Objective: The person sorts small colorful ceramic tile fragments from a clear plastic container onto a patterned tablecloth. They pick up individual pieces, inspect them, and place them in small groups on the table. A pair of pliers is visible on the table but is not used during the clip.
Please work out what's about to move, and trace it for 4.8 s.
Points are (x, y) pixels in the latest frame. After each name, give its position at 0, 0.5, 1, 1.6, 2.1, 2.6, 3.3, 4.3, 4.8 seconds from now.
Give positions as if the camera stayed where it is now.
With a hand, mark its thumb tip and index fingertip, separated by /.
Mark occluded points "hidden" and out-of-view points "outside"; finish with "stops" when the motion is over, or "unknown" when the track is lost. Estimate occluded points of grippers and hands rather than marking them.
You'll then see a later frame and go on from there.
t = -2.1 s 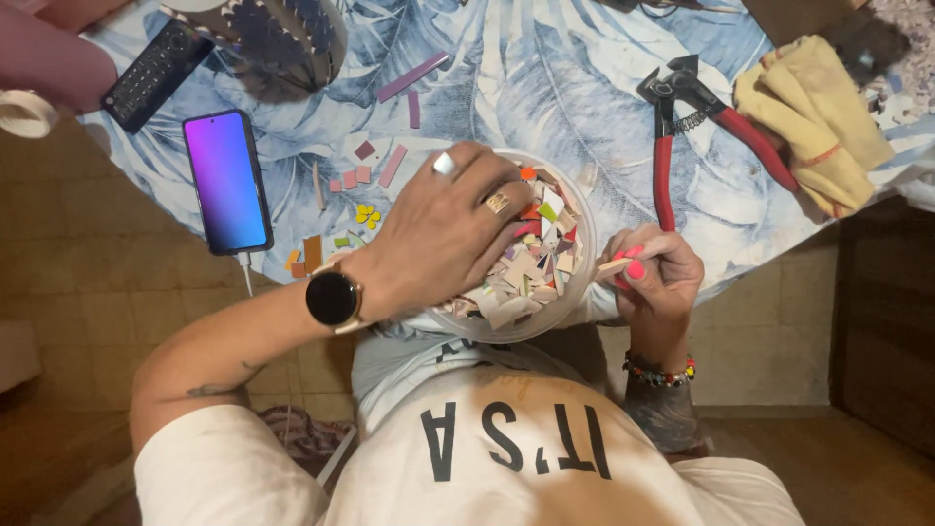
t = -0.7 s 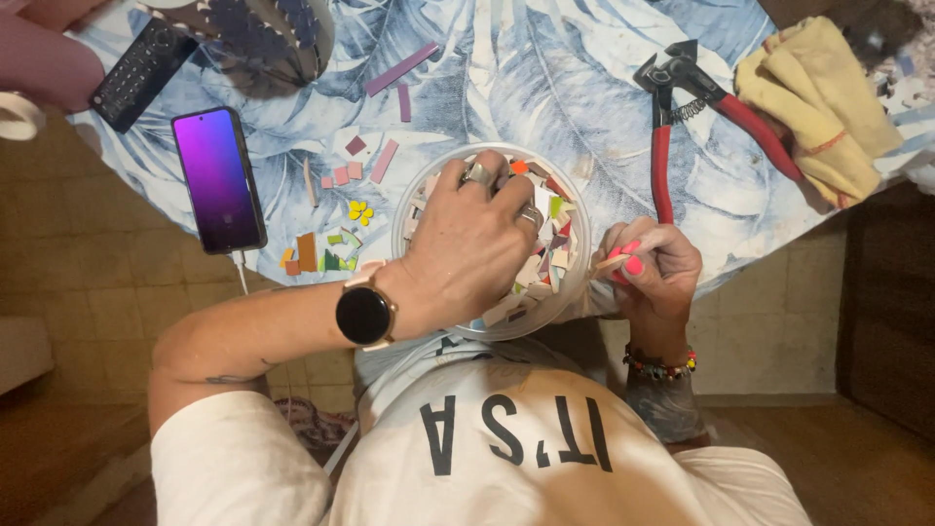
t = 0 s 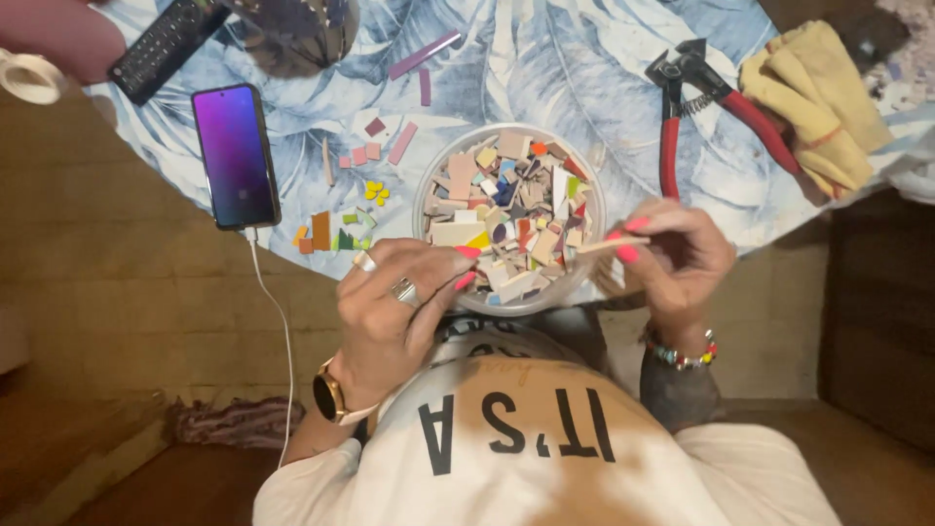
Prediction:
small red square tile: hidden hidden hidden hidden (438, 306) (455, 308) (331, 140) (345, 122) (351, 115)
small red rectangular tile: hidden hidden hidden (568, 227) (500, 308) (489, 306) hidden hidden (366, 107)
left hand: (467, 276)/(472, 268) (425, 290)/(426, 283) (410, 305)/(417, 289) (437, 297)/(430, 295) (441, 320)/(438, 291) (454, 322)/(453, 295) (316, 156)/(324, 117) (361, 170)/(324, 158) (396, 301)/(379, 287)
right hand: (617, 247)/(638, 232) (598, 227)/(594, 216) (562, 235)/(568, 209) (566, 234)/(569, 215) (494, 322)/(501, 312) (503, 295)/(487, 288) (376, 131)/(380, 131) (479, 115)/(479, 100) (545, 273)/(548, 252)

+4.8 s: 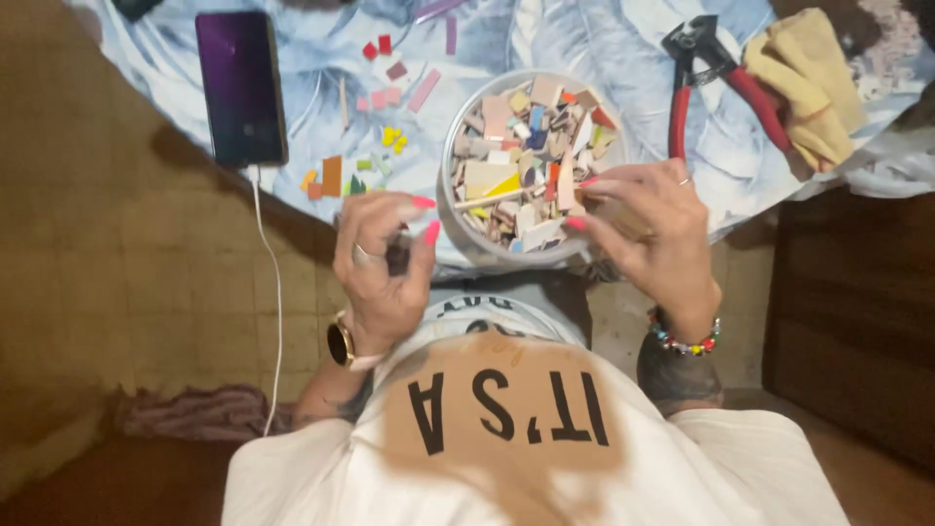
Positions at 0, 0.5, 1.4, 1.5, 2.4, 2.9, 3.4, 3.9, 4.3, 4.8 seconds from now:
small dusty pink square tile: hidden hidden hidden (570, 191) hidden hidden (374, 131) (370, 124) stops
left hand: (437, 226)/(420, 210) (439, 235)/(433, 221) (388, 240)/(400, 231) (393, 240)/(400, 232) (351, 175)/(328, 139) (357, 175)/(336, 140) (318, 176)/(288, 147) (345, 237)/(349, 225) (452, 266)/(448, 220) (462, 283)/(449, 210)
right hand: (574, 215)/(581, 191) (593, 180)/(598, 160) (551, 196)/(570, 189) (563, 187)/(567, 186) (387, 89)/(379, 84) (378, 91)/(370, 86) (349, 129)/(333, 133) (505, 68)/(500, 48) (623, 200)/(625, 202) (533, 239)/(525, 224)

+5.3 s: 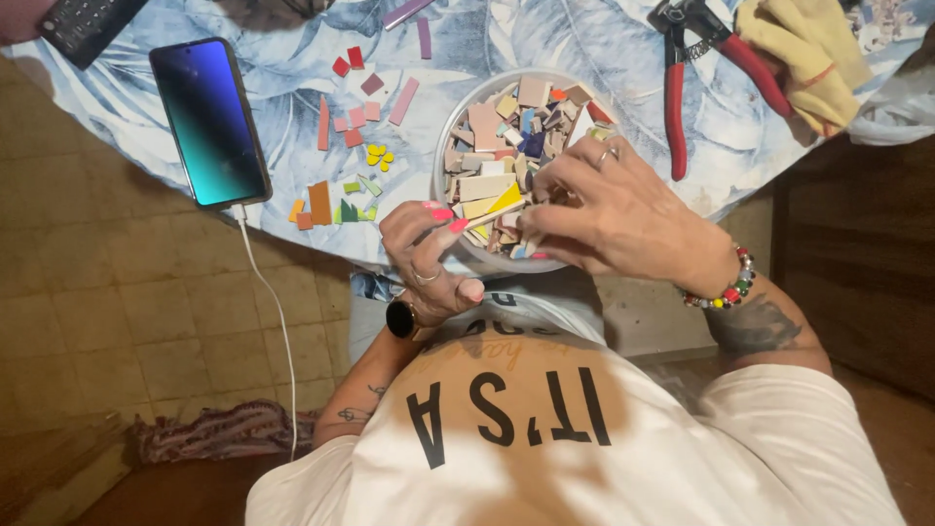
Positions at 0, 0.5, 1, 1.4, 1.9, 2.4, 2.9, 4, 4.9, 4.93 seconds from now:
left hand: (482, 299)/(459, 226) (473, 293)/(454, 223) (468, 294)/(450, 223) (468, 294)/(450, 224) (474, 292)/(453, 224) (479, 301)/(458, 227) (478, 299)/(461, 226) (478, 302)/(458, 229) (446, 302)/(434, 227) (445, 302)/(434, 227)
right hand: (535, 249)/(535, 226) (549, 188)/(562, 155) (569, 188)/(570, 145) (545, 237)/(555, 204) (545, 238)/(547, 209) (593, 201)/(600, 195) (600, 204)/(632, 192) (523, 225)/(518, 174) (554, 243)/(542, 190) (559, 237)/(548, 184)

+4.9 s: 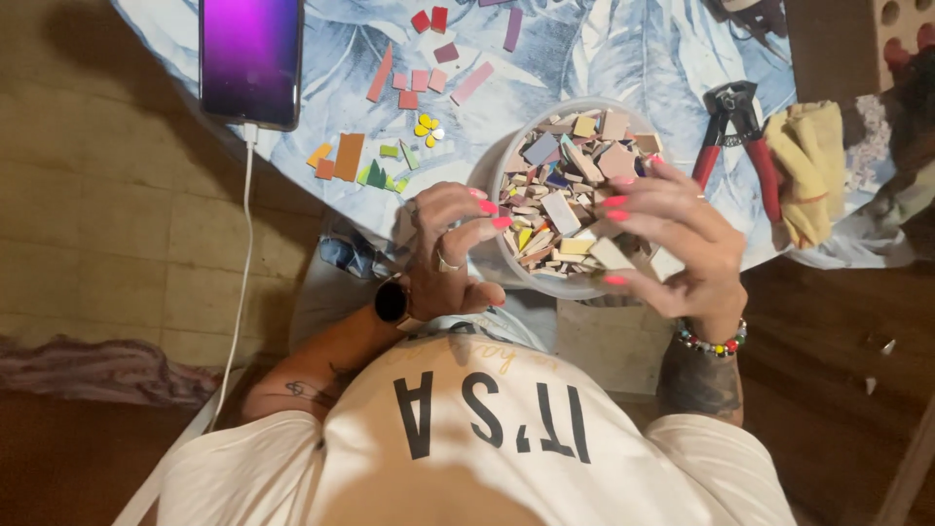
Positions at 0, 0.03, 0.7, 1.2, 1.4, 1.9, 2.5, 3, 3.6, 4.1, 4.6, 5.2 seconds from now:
left hand: (494, 302)/(497, 222) (494, 303)/(498, 222) (489, 303)/(501, 224) (489, 302)/(504, 225) (488, 300)/(499, 229) (490, 301)/(501, 228) (490, 302)/(501, 231) (495, 302)/(503, 232) (498, 301)/(503, 232) (499, 303)/(507, 233) (484, 309)/(499, 236) (493, 318)/(504, 243)
right hand: (604, 274)/(613, 220) (613, 269)/(621, 216) (580, 264)/(561, 251) (582, 264)/(568, 254) (584, 271)/(570, 251) (557, 238)/(536, 233) (551, 232)/(551, 221) (606, 210)/(605, 185) (654, 204)/(659, 189) (584, 255)/(578, 230) (550, 214)/(563, 223) (601, 186)/(621, 175)

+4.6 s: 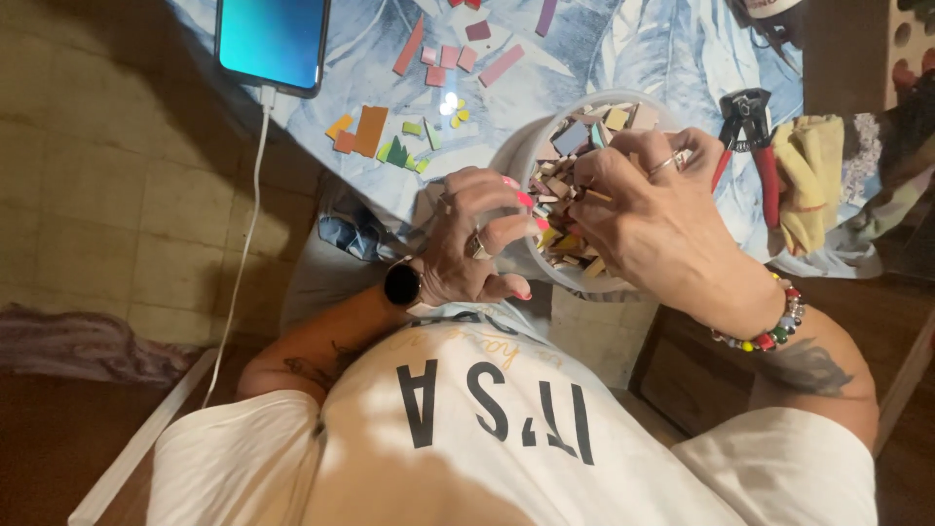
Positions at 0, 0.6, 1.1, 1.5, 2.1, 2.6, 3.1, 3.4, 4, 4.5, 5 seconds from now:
narrow red tile piece: hidden (648, 176) (555, 69) (498, 3) outside stops
left hand: (520, 295)/(535, 222) (524, 305)/(537, 230) (525, 307)/(539, 229) (524, 305)/(538, 227) (526, 303)/(536, 228) (529, 282)/(532, 213) (531, 269)/(536, 207) (528, 276)/(535, 207) (526, 271)/(534, 207) (518, 276)/(529, 212) (542, 331)/(548, 181)
right hand: (582, 204)/(594, 214) (648, 178)/(669, 168) (515, 32)/(494, 31) outside outside (627, 193)/(620, 172) (601, 251)/(581, 205) (645, 197)/(629, 170) (596, 239)/(571, 192) (763, 185)/(739, 166) (742, 228)/(739, 167)

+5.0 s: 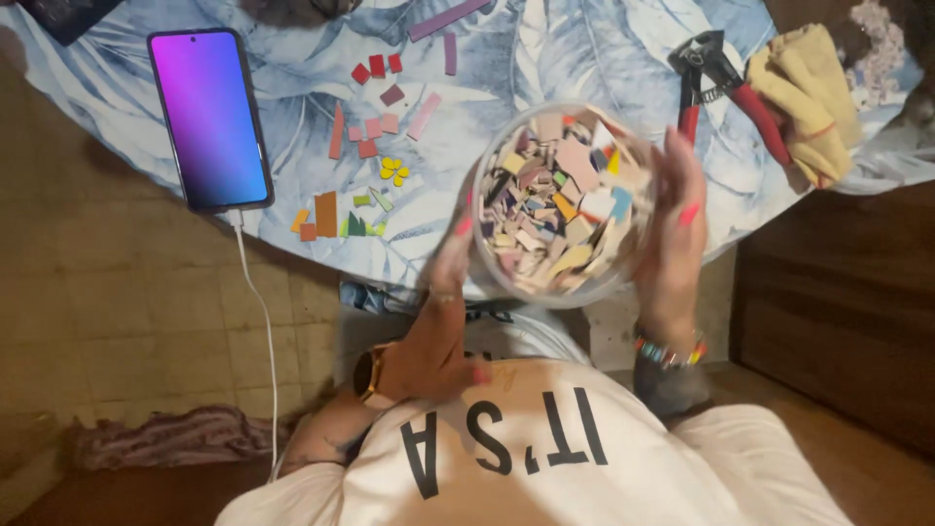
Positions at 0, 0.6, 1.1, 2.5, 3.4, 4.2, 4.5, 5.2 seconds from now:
left hand: (485, 372)/(461, 226) (466, 333)/(472, 276) (504, 264)/(514, 224) (476, 277)/(489, 253) (526, 393)/(560, 383) (498, 396)/(531, 390) (518, 384)/(541, 374) (387, 274)/(416, 253)
right hand: (677, 211)/(677, 139) (575, 233)/(588, 211) (624, 215)/(640, 216) (556, 201)/(585, 189) (461, 186)/(471, 171) (436, 112)/(427, 114) (442, 100)/(416, 131) (443, 118)/(441, 94)

